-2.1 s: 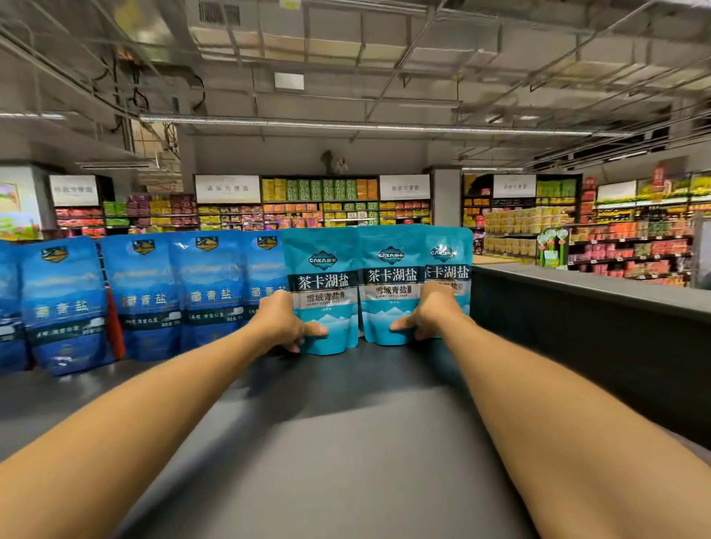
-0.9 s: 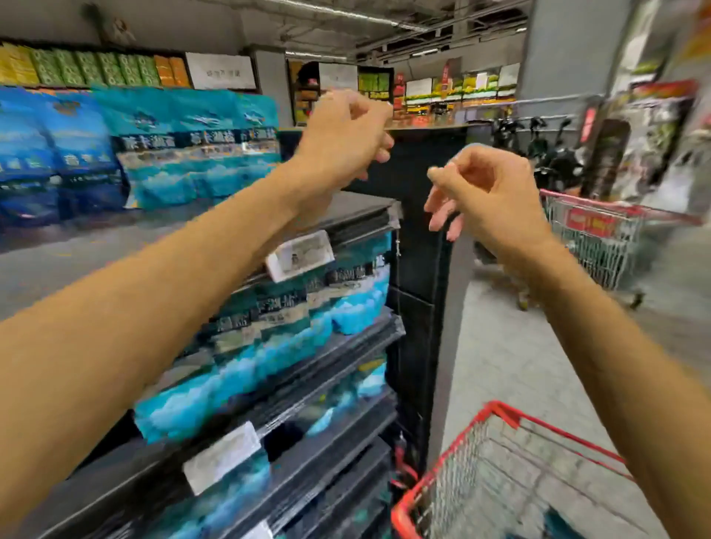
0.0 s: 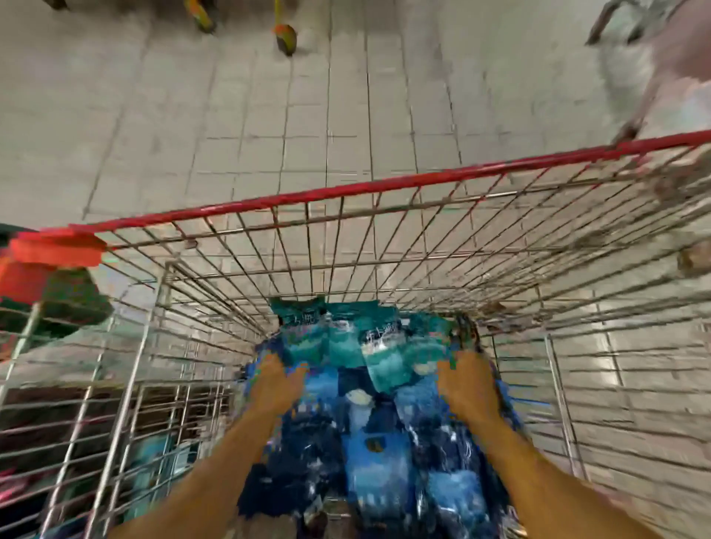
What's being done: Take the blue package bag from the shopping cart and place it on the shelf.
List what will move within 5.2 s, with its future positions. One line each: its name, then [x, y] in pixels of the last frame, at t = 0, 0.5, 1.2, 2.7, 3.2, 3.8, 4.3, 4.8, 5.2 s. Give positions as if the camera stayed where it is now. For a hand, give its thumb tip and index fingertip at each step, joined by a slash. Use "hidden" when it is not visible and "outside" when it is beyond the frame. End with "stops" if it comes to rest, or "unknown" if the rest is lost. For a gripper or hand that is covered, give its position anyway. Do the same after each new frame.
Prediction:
left hand: [302, 366]/[285, 374] [318, 328]/[295, 325] [293, 324]/[279, 317] unknown
right hand: [442, 362]/[448, 380] [422, 342]/[444, 347] [445, 350]/[455, 349] unknown

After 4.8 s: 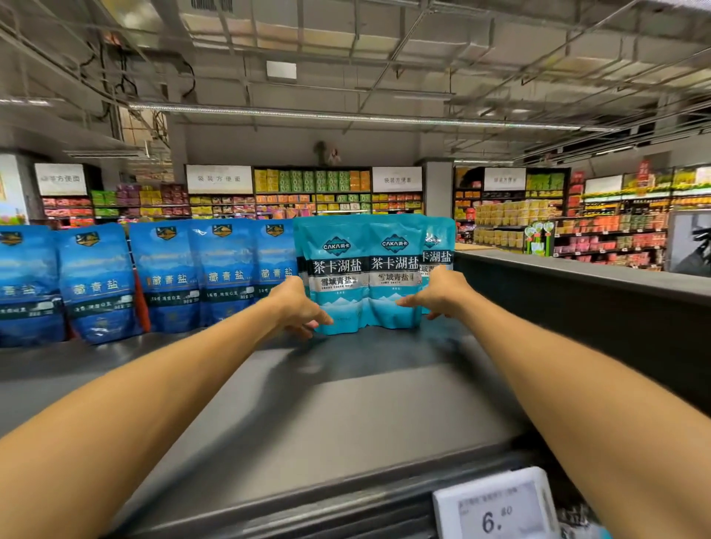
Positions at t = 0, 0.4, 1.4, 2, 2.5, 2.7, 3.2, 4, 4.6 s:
teal salt pouch: hidden hidden hidden hidden hidden hidden hidden outside [336, 256]
left hand: [333, 324]/[315, 306] [330, 280]/[345, 293] unknown
right hand: [394, 300]/[419, 292] [476, 282]/[480, 290] unknown

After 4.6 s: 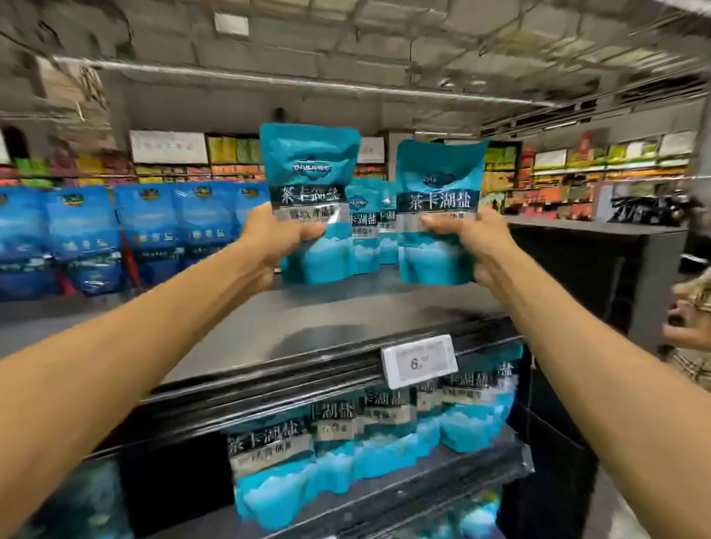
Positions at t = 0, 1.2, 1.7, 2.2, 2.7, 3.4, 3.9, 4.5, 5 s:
teal salt pouch: [311, 203] [339, 231] [358, 230] [371, 229] stops
teal salt pouch: [439, 211] [401, 223] [399, 223] [408, 222] [413, 220] [414, 227] hidden hidden hidden
left hand: [325, 233]/[313, 218] [347, 260]/[321, 245] [367, 260]/[338, 245] [378, 257]/[342, 234] [384, 266]/[352, 247] [489, 260]/[481, 263] outside outside outside
right hand: [418, 228]/[427, 215] [396, 246]/[409, 238] [392, 246]/[404, 244] [399, 243]/[410, 240] [406, 240]/[414, 236] [600, 348]/[592, 344] outside unknown

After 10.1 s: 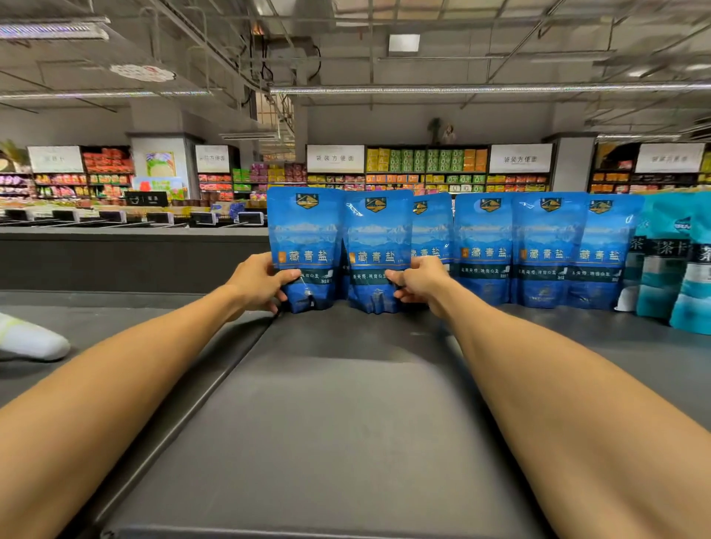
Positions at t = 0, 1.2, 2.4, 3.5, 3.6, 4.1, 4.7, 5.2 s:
left hand: [296, 270]/[297, 263] [286, 252]/[270, 261] [298, 220]/[283, 233] unknown
right hand: [385, 273]/[408, 262] [368, 256]/[394, 269] [575, 269]/[565, 280] unknown

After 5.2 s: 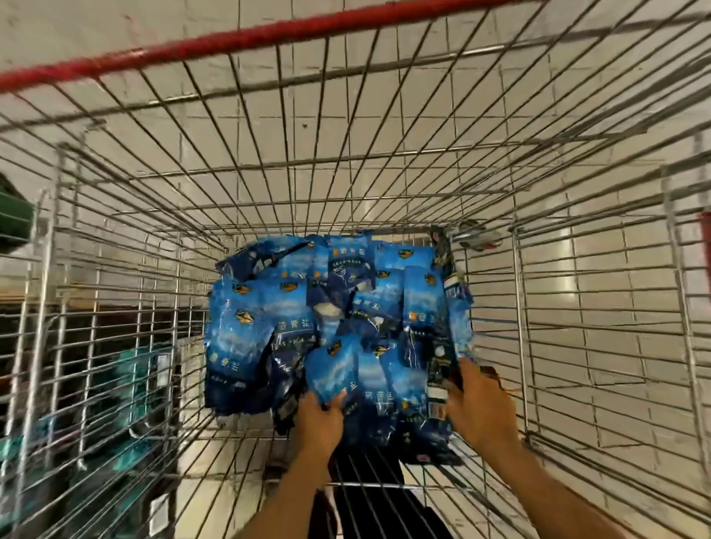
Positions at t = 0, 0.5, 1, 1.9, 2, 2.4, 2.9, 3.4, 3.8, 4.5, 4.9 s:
blue salt pouch: [339, 389] [177, 399] hidden hidden hidden hidden hidden hidden hidden hidden hidden
blue salt pouch: [453, 356] [289, 411] hidden hidden hidden hidden hidden hidden hidden hidden hidden
left hand: [343, 392]/[334, 387] [194, 399]/[183, 359] unknown
right hand: [444, 382]/[450, 360] [290, 454]/[288, 439] unknown

